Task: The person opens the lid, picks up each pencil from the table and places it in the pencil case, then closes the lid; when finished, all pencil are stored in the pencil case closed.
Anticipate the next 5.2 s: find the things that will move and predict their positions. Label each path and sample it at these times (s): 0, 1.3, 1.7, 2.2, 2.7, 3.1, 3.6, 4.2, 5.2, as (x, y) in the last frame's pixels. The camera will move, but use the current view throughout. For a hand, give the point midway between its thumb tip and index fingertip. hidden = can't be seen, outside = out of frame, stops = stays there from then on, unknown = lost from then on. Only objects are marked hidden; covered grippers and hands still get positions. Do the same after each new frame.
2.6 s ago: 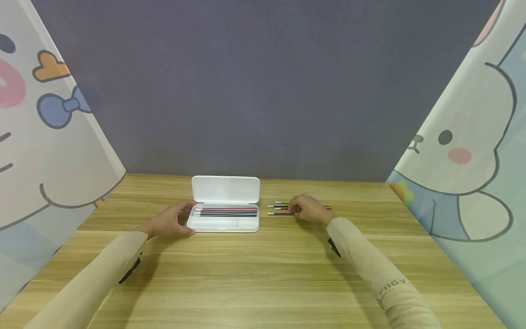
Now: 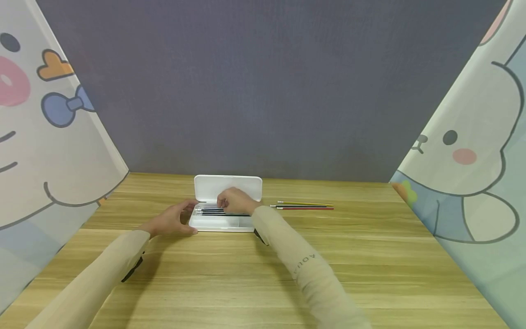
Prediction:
red pencil: (306, 209) (306, 209) (306, 209) (306, 209) (306, 209) (301, 209) (302, 211) (300, 210) (257, 208)
right hand: (219, 211) (228, 210) (245, 210) (271, 210) (290, 211) (297, 212) (299, 214) (295, 213) (255, 209)

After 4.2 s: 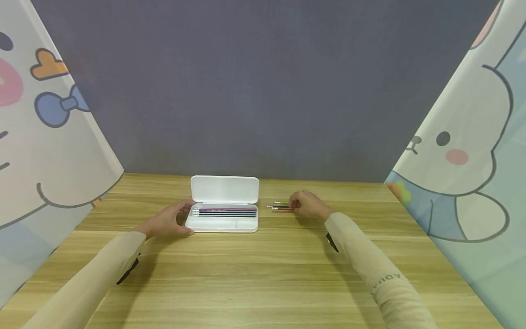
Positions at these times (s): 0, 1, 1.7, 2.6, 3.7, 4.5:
red pencil: (298, 210) (255, 208) (228, 207) (219, 210) (225, 216) (225, 216)
right hand: (292, 213) (253, 210) (227, 209) (213, 213) (226, 212) (265, 209)

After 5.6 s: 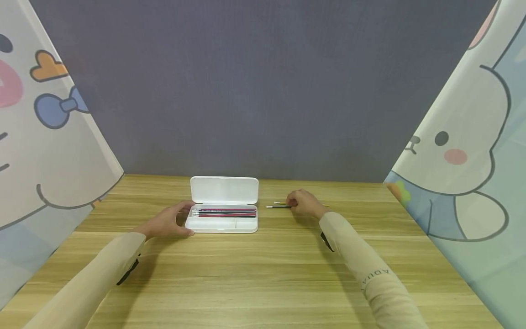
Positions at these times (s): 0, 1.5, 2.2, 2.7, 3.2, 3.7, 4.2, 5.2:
black pencil: (293, 207) (286, 207) (257, 206) (237, 206) (223, 210) stops
right hand: (290, 210) (284, 210) (257, 210) (235, 210) (219, 212) (218, 214) (216, 214) (248, 206)

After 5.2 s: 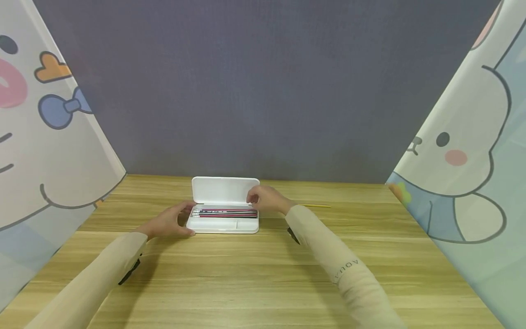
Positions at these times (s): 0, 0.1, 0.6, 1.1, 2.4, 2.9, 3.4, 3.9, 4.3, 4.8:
yellow pencil: (307, 206) (307, 206) (307, 206) (299, 204) (300, 206) (295, 207) (285, 208) (264, 208) (245, 208) (229, 206)
right hand: (249, 207) (256, 206) (281, 206) (296, 207) (299, 208) (294, 210) (283, 211) (263, 211) (243, 210) (227, 209)

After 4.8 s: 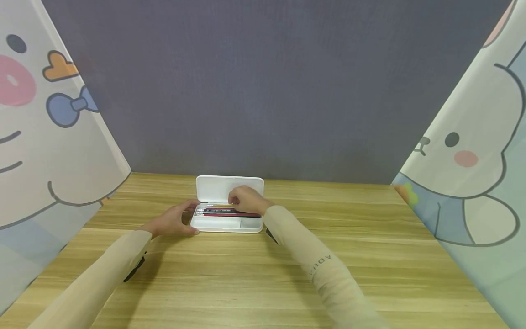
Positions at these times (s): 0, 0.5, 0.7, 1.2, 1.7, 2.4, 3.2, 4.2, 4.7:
right hand: (231, 208) (225, 209) (224, 210) (223, 210) (224, 209) (228, 202) (243, 177) (245, 183) (244, 186)

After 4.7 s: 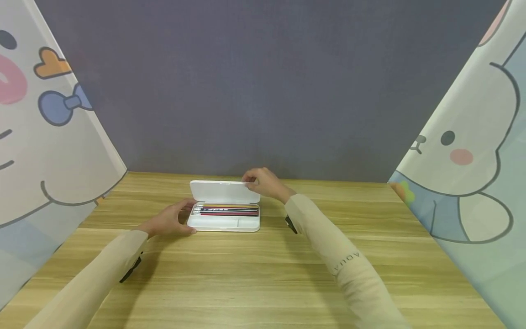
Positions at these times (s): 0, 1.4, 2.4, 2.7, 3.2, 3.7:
right hand: (242, 186) (242, 204) (241, 218) stops

